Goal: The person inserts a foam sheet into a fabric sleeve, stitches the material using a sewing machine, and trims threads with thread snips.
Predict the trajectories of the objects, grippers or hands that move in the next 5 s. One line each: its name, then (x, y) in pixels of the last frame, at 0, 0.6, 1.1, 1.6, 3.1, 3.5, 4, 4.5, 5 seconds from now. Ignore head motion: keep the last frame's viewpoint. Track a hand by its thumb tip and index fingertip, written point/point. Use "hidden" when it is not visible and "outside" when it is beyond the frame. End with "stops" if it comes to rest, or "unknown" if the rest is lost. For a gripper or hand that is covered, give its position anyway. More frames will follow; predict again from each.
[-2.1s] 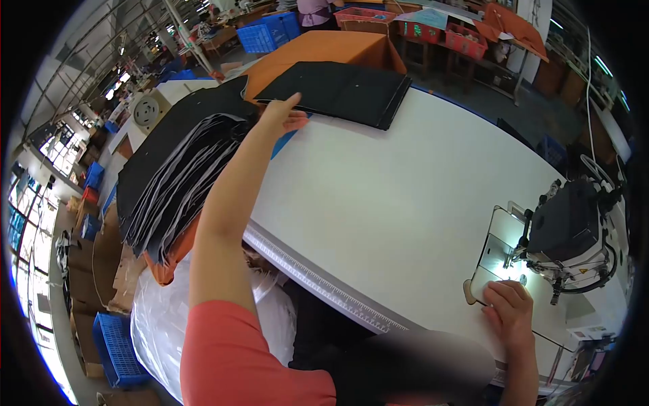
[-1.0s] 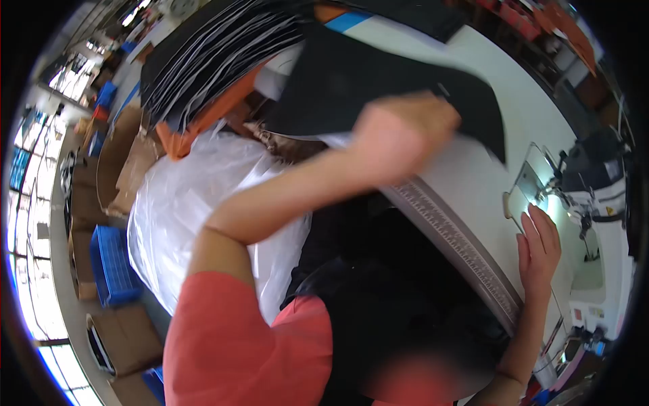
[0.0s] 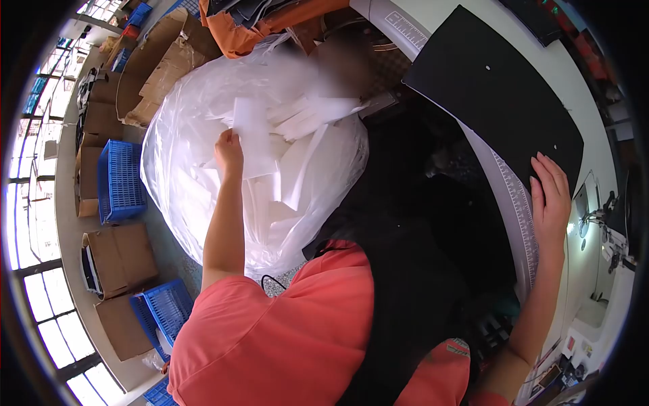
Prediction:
black fabric sleeve: (499, 101) (499, 101) (503, 112) (515, 109) (512, 104) (512, 103) (514, 103) stops
white foam sheet with a hole: (253, 137) (439, 177) (457, 204) (464, 183) (459, 151) (460, 151) (462, 152) (466, 154) (470, 155)
left hand: (238, 136)/(231, 132) (423, 197)/(435, 183) (459, 111)/(483, 100) (463, 84)/(474, 85) (488, 99)/(496, 96) (488, 100)/(497, 95) (493, 105)/(501, 99) (495, 107)/(505, 102) (497, 111)/(508, 102)
right hand: (534, 180)/(534, 161) (416, 215)/(452, 157) (458, 238)/(467, 204) (483, 191)/(482, 163) (538, 399)/(536, 386) stops

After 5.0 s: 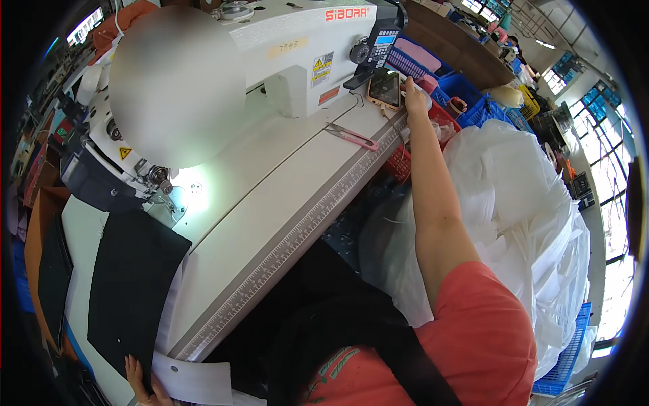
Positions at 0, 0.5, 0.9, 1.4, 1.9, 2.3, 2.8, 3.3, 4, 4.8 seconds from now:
black fabric sleeve: (130, 286) (132, 284) (122, 291) (114, 326) (106, 333) (104, 330) (113, 319) (112, 322) (123, 311) (233, 276)
white foam sheet with a hole: (189, 380) (189, 378) (182, 371) (170, 383) (153, 377) (146, 372) (146, 374) (148, 373) hidden hidden
left hand: (148, 370)/(136, 359) (148, 375)/(136, 359) (145, 370)/(139, 359) (144, 381)/(136, 367) (134, 384)/(127, 369) (130, 383)/(119, 367) (144, 396)/(120, 374) (151, 405)/(128, 382) (115, 335)/(104, 326) (204, 278)/(183, 251)
right hand: (408, 78)/(399, 88) (412, 81)/(403, 87) (236, 331)/(209, 337) (163, 364)/(146, 366) (133, 348)/(127, 346) (127, 350)/(116, 336) (133, 355)/(122, 334) (132, 361)/(120, 333) (168, 368)/(155, 364) (207, 220)/(199, 212)

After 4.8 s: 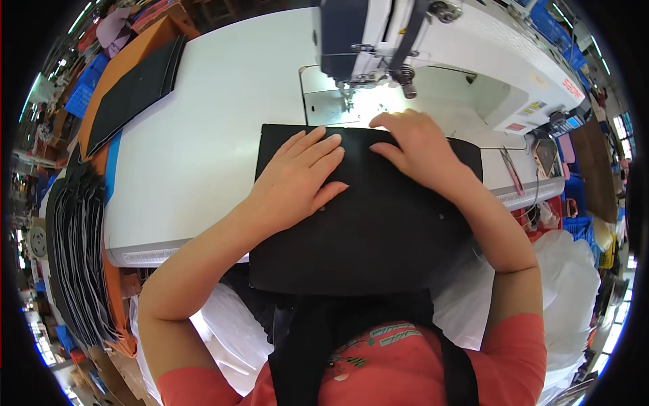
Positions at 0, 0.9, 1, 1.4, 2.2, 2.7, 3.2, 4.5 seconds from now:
black fabric sleeve: (370, 208) (390, 181) (389, 180) (391, 175) (396, 180) (391, 172) (398, 171) (391, 163)
pink thread snips: (512, 171) (512, 171) (512, 171) (512, 171) (520, 158) (525, 152) (525, 161) (525, 161)
left hand: (341, 190)/(342, 153) (357, 153)/(348, 124) (358, 151)/(347, 123) (359, 148)/(348, 119) (361, 153)/(350, 125) (355, 162)/(351, 137) (359, 245)/(365, 226) (333, 239)/(349, 222)
right hand: (380, 144)/(376, 131) (385, 114)/(368, 109) (385, 113)/(368, 108) (391, 101)/(386, 98) (473, 160)/(472, 137) (521, 162)/(520, 152) (390, 206)/(376, 198) (390, 221)/(373, 213)

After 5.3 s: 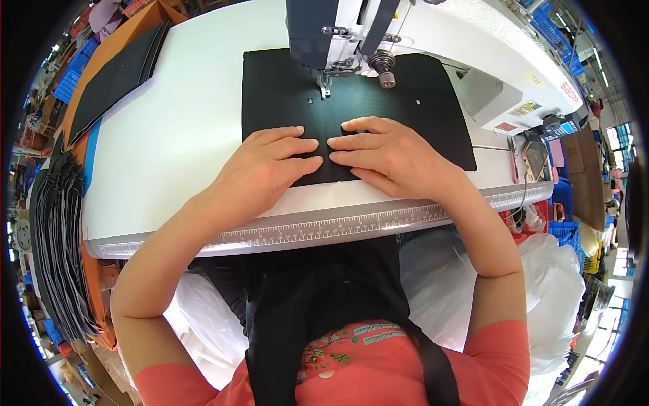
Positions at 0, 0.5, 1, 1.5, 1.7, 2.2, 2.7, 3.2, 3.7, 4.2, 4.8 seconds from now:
black fabric sleeve: (362, 107) (359, 88) (357, 74) (352, 63) (355, 66) (339, 102) (292, 183) (299, 190) (304, 182) stops
left hand: (296, 174)/(314, 161) (290, 133)/(310, 124) (289, 99)/(308, 91) (290, 87)/(304, 81) (293, 86)/(305, 80) (276, 101)/(279, 96) (247, 198)/(240, 190) (317, 161)/(326, 126) (316, 146)/(316, 116) (312, 142)/(316, 112) (312, 139)/(315, 108)
right hand: (361, 167)/(341, 155) (364, 142)/(348, 135) (358, 113)/(347, 109) (360, 104)/(348, 96) (361, 107)/(349, 97) (386, 86)/(390, 71) (362, 125)/(374, 106) (360, 122)/(353, 113) (352, 101)/(343, 97) (355, 102)/(344, 97) (360, 94)/(359, 89)

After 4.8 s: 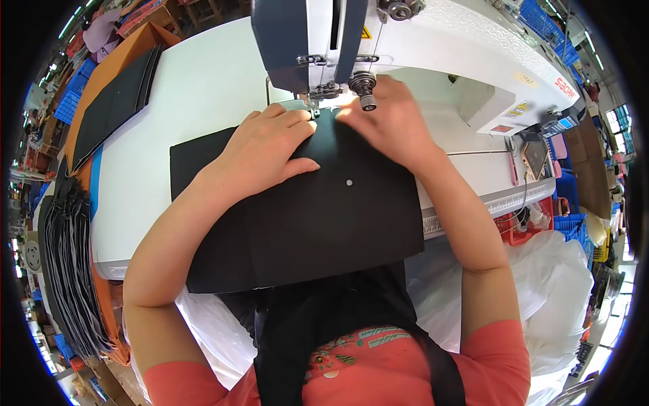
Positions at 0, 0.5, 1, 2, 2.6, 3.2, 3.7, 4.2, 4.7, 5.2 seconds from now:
black fabric sleeve: (301, 199) (300, 200) (300, 204) (315, 203) (308, 227) (284, 228) (279, 235) (267, 217) (273, 198) (277, 193)
plain white foam sheet: hidden hidden hidden hidden (487, 332) (363, 367) (327, 307) (316, 256) hidden hidden
left hand: (304, 161)/(305, 130) (304, 167)/(305, 133) (302, 170)/(305, 133) (282, 258)/(304, 236) (300, 262)/(309, 249) (291, 259)/(299, 250) (298, 267)/(306, 258) (277, 267)/(280, 252) (231, 311)/(229, 301) (192, 337)/(187, 340)
right hand: (348, 113)/(346, 108) (359, 91)/(374, 91) (347, 135)/(345, 123) (556, 304)/(566, 298) (495, 350)/(500, 344) (398, 367)/(392, 369) (349, 312)/(339, 308) (328, 232)/(313, 212) (365, 238)/(367, 222) (366, 241)/(367, 229)

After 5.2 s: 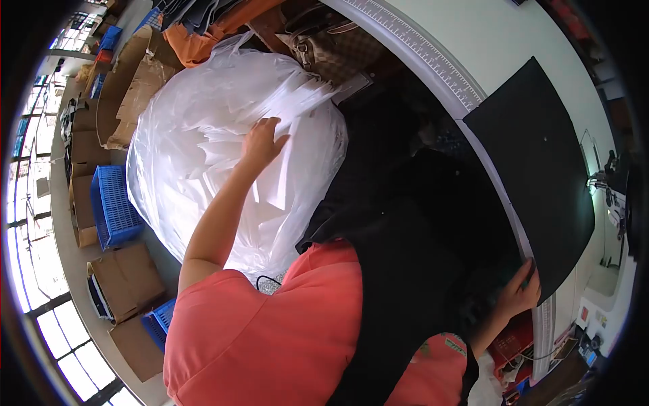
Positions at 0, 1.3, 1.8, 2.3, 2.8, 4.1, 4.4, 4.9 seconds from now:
black fabric sleeve: (542, 178) (571, 233) (573, 246) (569, 216) (571, 220) (581, 230) (578, 225) (574, 218)
white foam sheet with a hole: hidden (526, 287) (508, 356) (493, 336) (511, 326) (526, 287) (534, 270) hidden
left hand: (281, 127)/(270, 123) (522, 282)/(533, 276) (533, 289)/(553, 291) (543, 258)/(548, 252) (546, 263)/(550, 259) (548, 267)/(552, 270) (549, 265)/(552, 267) (546, 256)/(548, 257)
right hand: (526, 265)/(534, 261) (495, 296)/(506, 295) (494, 364)/(500, 352) (490, 349)/(503, 346) (506, 338)/(520, 333) (524, 296)/(530, 290) (540, 284)/(535, 288) (544, 282)/(541, 284)

